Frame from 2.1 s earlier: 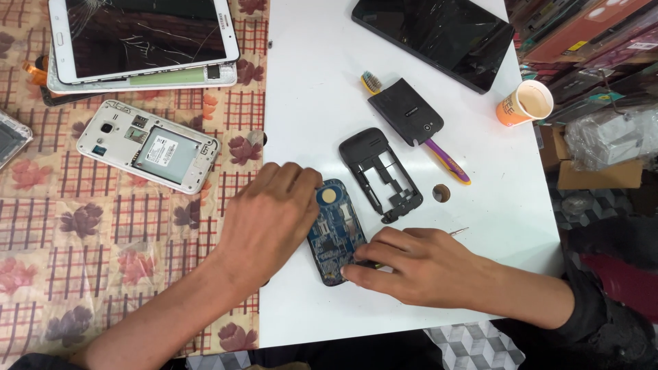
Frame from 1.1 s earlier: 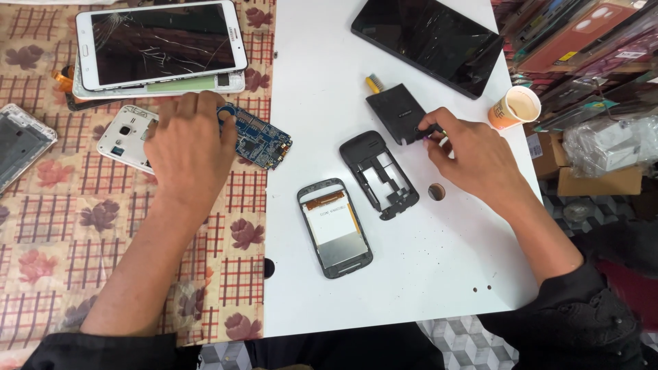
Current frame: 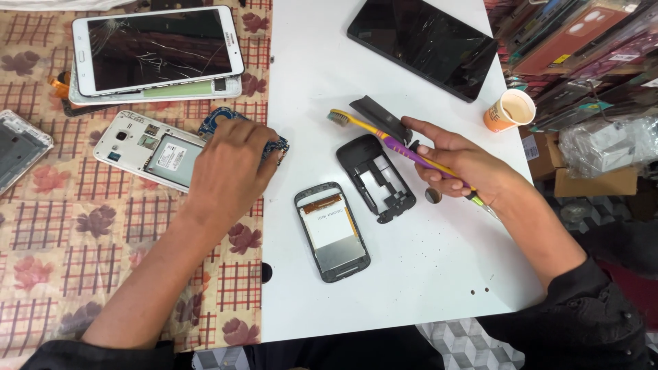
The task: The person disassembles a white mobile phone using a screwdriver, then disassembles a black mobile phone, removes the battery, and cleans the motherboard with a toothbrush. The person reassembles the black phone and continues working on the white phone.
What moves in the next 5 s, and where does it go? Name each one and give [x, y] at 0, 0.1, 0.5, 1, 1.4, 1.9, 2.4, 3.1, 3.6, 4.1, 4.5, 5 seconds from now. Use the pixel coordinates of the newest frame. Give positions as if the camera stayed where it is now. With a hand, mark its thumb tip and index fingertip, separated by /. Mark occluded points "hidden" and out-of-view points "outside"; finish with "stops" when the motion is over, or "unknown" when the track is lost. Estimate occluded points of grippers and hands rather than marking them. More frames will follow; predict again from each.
blue phone circuit board: [239, 125] [238, 125] [248, 142] [265, 153] [242, 129] [237, 101] [265, 109] [355, 231] [350, 223] [350, 224] [352, 229] [353, 230]
yellow and purple toothbrush: [401, 148] [399, 148] [386, 149] [360, 204] [331, 244] [340, 207] [377, 159] [409, 186] [413, 216] [402, 220] [380, 207] [383, 209]
black phone battery cover: [381, 118] [379, 123] [366, 121] stops
phone front housing with display: [332, 231] [332, 231] [332, 231] [332, 231] [319, 203] [291, 167] stops
green and black screwdriver: [468, 192] [465, 193] [439, 178] hidden hidden hidden hidden [439, 177] hidden hidden hidden [404, 134]
left hand: [274, 155]/[268, 139] [275, 156]/[270, 140] [279, 179]/[224, 113] [289, 197]/[250, 118] [267, 178]/[220, 93] [267, 153]/[204, 63] [299, 161]/[227, 65] [358, 281]/[344, 188] [343, 278]/[344, 181] [343, 277]/[339, 185] [344, 228]/[352, 212] [344, 229]/[351, 216]
right hand: [422, 150]/[402, 123] [423, 150]/[398, 124] [403, 167]/[390, 124] [375, 231]/[359, 190] [354, 248]/[350, 229] [353, 225]/[341, 195] [394, 178]/[398, 148] [432, 192]/[406, 177] [425, 218]/[394, 211] [413, 227]/[386, 218] [396, 208]/[383, 186] [451, 143]/[457, 139]

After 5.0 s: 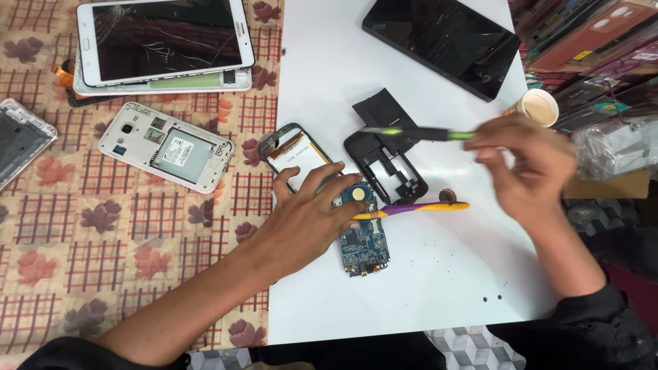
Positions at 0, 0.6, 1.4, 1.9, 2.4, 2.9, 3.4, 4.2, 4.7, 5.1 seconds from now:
blue phone circuit board: [362, 230] [365, 230] [368, 246] [368, 247] [368, 246] [367, 247] [366, 247] [368, 246] [368, 247] [364, 241]
yellow and purple toothbrush: [394, 210] [392, 210] [443, 231] [417, 225] [413, 229] [430, 225] [433, 252] [433, 271] [431, 264] [402, 289]
green and black screwdriver: [424, 134] [348, 160] stops
left hand: [353, 229]/[360, 215] [349, 226]/[362, 212] [361, 283]/[364, 186] [363, 282]/[368, 184] [361, 283]/[373, 184] [359, 282]/[371, 185] [362, 280]/[372, 188] [357, 284]/[370, 197] [351, 286]/[374, 194] [301, 174]/[273, 124]
right hand: [473, 145]/[479, 140] [386, 192]/[377, 159] [458, 238]/[420, 224] [437, 236]/[406, 219] [420, 237]/[404, 226] [443, 246]/[417, 222] [450, 271]/[434, 259] [444, 286]/[420, 265] [423, 270]/[419, 253] [384, 306]/[382, 273]

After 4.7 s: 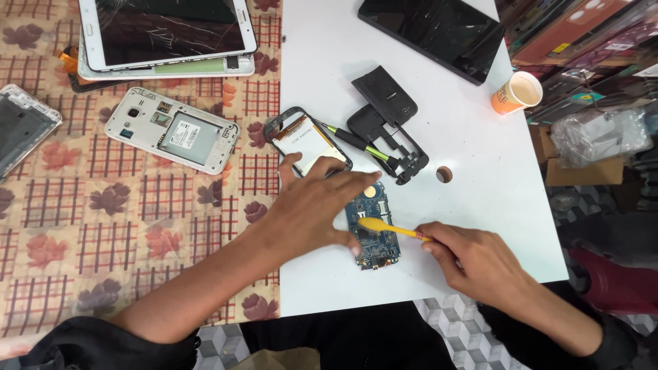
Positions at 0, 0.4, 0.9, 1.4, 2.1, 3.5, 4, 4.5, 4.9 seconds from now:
blue phone circuit board: [372, 224] [367, 220] [385, 240] [372, 242] [345, 242] [338, 243] [337, 243] [347, 241] [352, 241]
yellow and purple toothbrush: [431, 239] [405, 263] [425, 296] [409, 303] [363, 301] [365, 292] [364, 290] [377, 287] [382, 292]
phone front housing with display: [306, 146] [311, 150] [327, 228] [338, 243] [342, 244] [337, 246] [336, 246] [347, 245] [352, 244]
left hand: [357, 261]/[377, 175] [306, 157]/[279, 108] [331, 200]/[320, 175] [344, 186]/[338, 190] [343, 214]/[337, 197] [327, 206]/[320, 200] [330, 219]/[325, 200] [330, 203]/[335, 195] [332, 209]/[334, 201]
right hand: [423, 245]/[420, 230] [388, 280]/[386, 249] [409, 287]/[412, 268] [385, 290]/[395, 273] [352, 299]/[348, 282] [357, 298]/[350, 277] [354, 301]/[350, 278] [369, 296]/[372, 278] [380, 298]/[367, 271]

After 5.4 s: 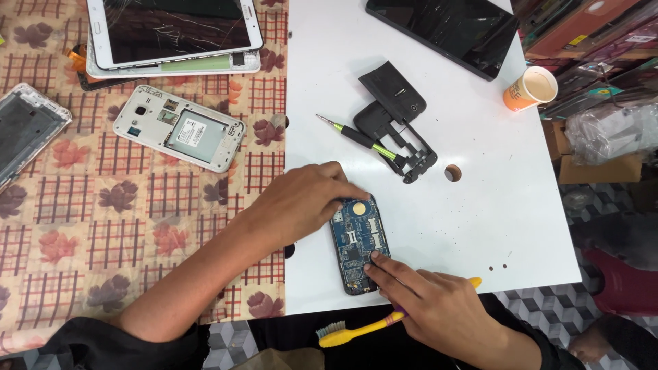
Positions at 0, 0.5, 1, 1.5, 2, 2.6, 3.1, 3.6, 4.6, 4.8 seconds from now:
blue phone circuit board: [358, 241] [364, 245] [361, 244] [361, 244] [361, 244] [364, 248] [364, 248] [367, 250] [376, 242] [375, 237]
yellow and purple toothbrush: [399, 314] [451, 247] [434, 190] [434, 225] [393, 299] [392, 305] [392, 307] [395, 311] [452, 279] [470, 186]
black phone inner frame: [395, 141] [395, 141] [396, 155] [380, 194] [359, 242] [362, 244] [363, 244] [366, 245] [379, 236] [378, 231]
green and black screwdriver: [360, 138] [360, 138] [357, 145] [287, 127] [258, 123] stops
left hand: [337, 211]/[359, 202] [353, 254]/[364, 204] [359, 192]/[361, 153] [292, 135]/[280, 119] [326, 155]/[317, 126] [361, 221]/[344, 200] [360, 224]/[343, 196] [365, 227]/[352, 201] [375, 216]/[382, 198] [373, 214]/[382, 194]
right hand: [393, 301]/[372, 272] [442, 237]/[419, 216] [439, 195]/[418, 173] [427, 230]/[411, 217] [402, 292]/[375, 272] [390, 297]/[371, 277] [388, 295]/[371, 276] [382, 304]/[373, 282] [414, 265]/[412, 242] [426, 187]/[420, 164]

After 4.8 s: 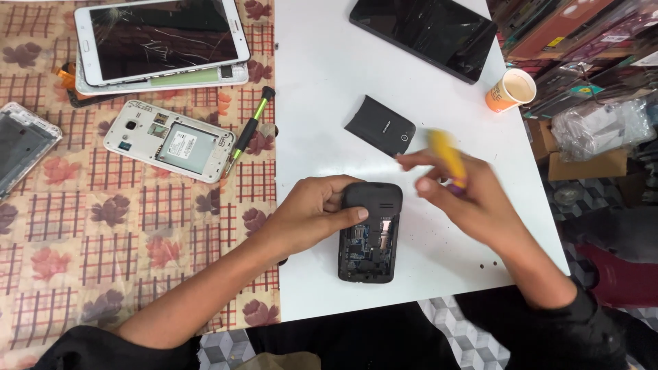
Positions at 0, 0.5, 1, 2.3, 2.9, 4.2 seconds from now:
blue phone circuit board: [367, 238] [366, 235] [359, 219] [363, 232] [359, 231] [370, 231]
yellow and purple toothbrush: [456, 185] [415, 187] [408, 184] [413, 191] [403, 197] [423, 188]
black phone inner frame: [369, 232] [369, 228] [360, 208] [364, 223] [361, 218] [371, 219]
left hand: [364, 215]/[372, 195] [364, 212]/[363, 172] [353, 194]/[361, 156] [359, 210]/[362, 171] [356, 201]/[365, 166] [362, 224]/[370, 178]
right hand: [414, 188]/[407, 166] [385, 204]/[384, 199] [381, 210]/[382, 188] [388, 203]/[384, 179] [373, 214]/[374, 165] [396, 198]/[391, 181]

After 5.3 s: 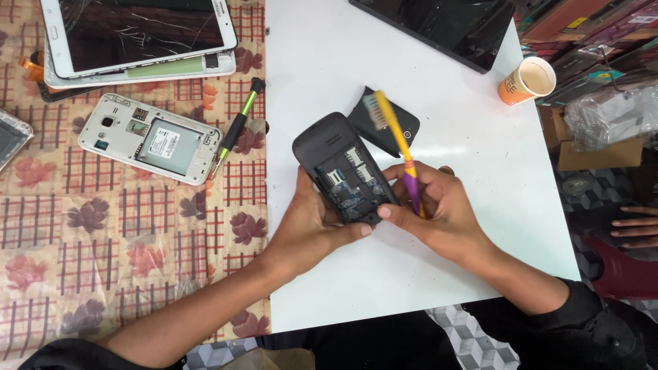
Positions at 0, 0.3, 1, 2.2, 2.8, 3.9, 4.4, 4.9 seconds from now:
blue phone circuit board: [347, 180] [346, 178] [342, 172] [323, 163] [339, 175] [327, 169] [304, 147] hidden
yellow and purple toothbrush: [410, 177] [444, 117] [405, 85] stops
black phone battery cover: [385, 122] [385, 122] [378, 121] [413, 176] [403, 212] [397, 181] [355, 173] [353, 164]
black phone inner frame: [344, 171] [344, 169] [339, 162] [321, 153] [336, 164] [323, 158] [304, 137] [317, 140]
left hand: [368, 225]/[325, 151] [359, 223]/[335, 166] [358, 216]/[337, 155] [352, 207]/[315, 141] [360, 214]/[333, 146] [344, 214]/[317, 143] [338, 202]/[305, 130] [352, 211]/[331, 151]
right hand: [380, 210]/[380, 182] [441, 137]/[431, 102] [381, 145]/[386, 99] [419, 150]/[413, 123] [368, 214]/[383, 205] [379, 205]/[369, 162] [372, 218]/[363, 168] [354, 226]/[362, 163]

